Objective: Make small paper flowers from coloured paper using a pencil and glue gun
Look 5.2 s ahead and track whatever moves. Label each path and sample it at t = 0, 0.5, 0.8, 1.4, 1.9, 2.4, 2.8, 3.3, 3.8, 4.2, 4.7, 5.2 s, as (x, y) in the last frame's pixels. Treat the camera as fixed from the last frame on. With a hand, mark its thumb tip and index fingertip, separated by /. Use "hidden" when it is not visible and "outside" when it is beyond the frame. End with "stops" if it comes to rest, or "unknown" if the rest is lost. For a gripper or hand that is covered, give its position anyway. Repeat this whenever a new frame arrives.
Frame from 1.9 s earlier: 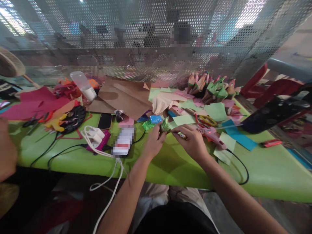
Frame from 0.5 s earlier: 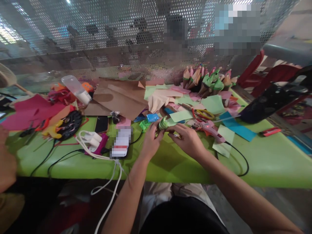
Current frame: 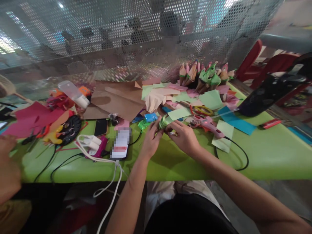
yellow pencil: (172, 132) (172, 132) (173, 134) (175, 134) (173, 140) (172, 146) stops
pink glue gun: (207, 125) (207, 125) (207, 125) (207, 125) (207, 125) (207, 125) (210, 119) (202, 116) (187, 123) (184, 123) stops
left hand: (162, 129)/(164, 118) (163, 130)/(164, 118) (163, 130)/(164, 118) (161, 128)/(160, 115) (158, 128)/(155, 113) stops
right hand: (170, 133)/(166, 134) (171, 133)/(166, 133) (171, 132)/(167, 133) (170, 133)/(168, 135) (167, 153)/(163, 147) (209, 132)/(210, 126) (211, 127)/(212, 122) (200, 129)/(199, 126) (181, 130)/(194, 136) (180, 129)/(198, 135) stops

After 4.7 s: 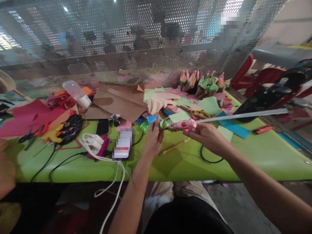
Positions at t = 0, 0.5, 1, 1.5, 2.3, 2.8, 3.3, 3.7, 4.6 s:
yellow pencil: (174, 147) (174, 147) (174, 147) (174, 147) (174, 147) (171, 147) (193, 126) (189, 123) (185, 122)
pink glue gun: (185, 125) (185, 126) (186, 125) (187, 126) (199, 125) (211, 127) stops
right hand: (181, 131)/(199, 136) (181, 132)/(198, 138) (183, 131)/(200, 137) (183, 131)/(200, 137) (197, 126)/(199, 125) (180, 146)/(176, 147) (184, 128)/(183, 128) (178, 127)/(180, 126) (176, 126)/(175, 127)

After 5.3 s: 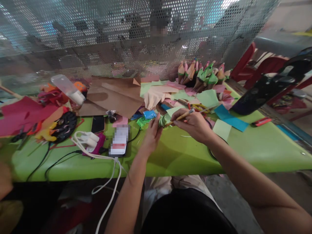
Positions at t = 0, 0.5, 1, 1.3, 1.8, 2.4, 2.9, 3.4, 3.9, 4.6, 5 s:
yellow pencil: (181, 117) (186, 116) (182, 118) (183, 118) (182, 117) (179, 122) (174, 123) (171, 125) (170, 126) stops
right hand: (173, 122)/(173, 125) (179, 120)/(177, 120) (175, 122)/(174, 123) (175, 122)/(173, 124) (176, 121)/(174, 122) (178, 123)/(170, 126) (168, 123)/(166, 125) (165, 124)/(165, 126) (166, 124)/(166, 126) (165, 125)/(167, 128) (168, 125)/(166, 128)

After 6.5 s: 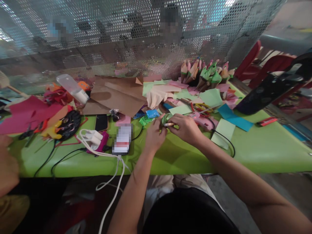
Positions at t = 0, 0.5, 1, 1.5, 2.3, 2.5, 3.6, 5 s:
green rolled paper flower: (166, 120) (164, 120) (164, 120) (160, 118) (168, 123) (170, 122) (162, 123) (161, 129)
yellow pencil: (172, 125) (176, 123) (177, 122) (189, 112) (183, 119) (183, 120) (197, 111) (175, 144)
left hand: (163, 128)/(165, 115) (164, 126)/(165, 114) (165, 128)/(164, 115) (163, 126)/(158, 118) (168, 130)/(168, 118) (167, 131)/(168, 117) (165, 131)/(162, 121) (159, 131)/(162, 129)
right hand: (170, 125)/(168, 128) (170, 123)/(167, 125) (171, 123)/(169, 125) (182, 112)/(175, 120) (172, 125)/(172, 124) (172, 125)/(177, 128) (183, 112)/(182, 118) unknown

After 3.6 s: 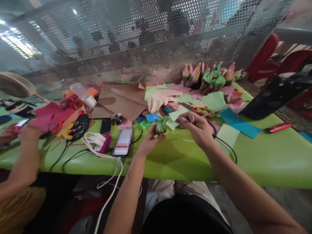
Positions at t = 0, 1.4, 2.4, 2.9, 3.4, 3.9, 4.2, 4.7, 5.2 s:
green rolled paper flower: (161, 127) (159, 133) (166, 136) (167, 138) stops
yellow pencil: (189, 118) (168, 149) stops
pink glue gun: (211, 127) hidden (201, 115) (201, 128) (197, 134) (195, 136) stops
left hand: (164, 135)/(162, 125) (157, 136)/(160, 133) (162, 137)/(165, 134) (164, 139)/(168, 137) (167, 140)/(170, 138) stops

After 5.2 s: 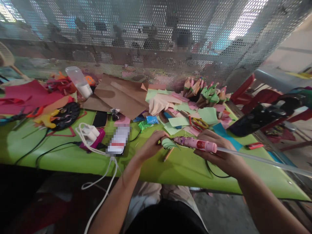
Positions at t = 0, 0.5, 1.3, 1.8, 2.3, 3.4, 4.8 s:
green rolled paper flower: (167, 143) (166, 141) (163, 139) (163, 141) (165, 142) (165, 142) (161, 142)
pink glue gun: (197, 144) (197, 143) (193, 128) (188, 133) (201, 133) stops
right hand: (192, 149)/(198, 152) (192, 148)/(197, 153) (190, 128)/(194, 136) (186, 132)/(181, 132) (173, 138)/(163, 135) (175, 140)/(163, 133) (174, 140)/(168, 137)

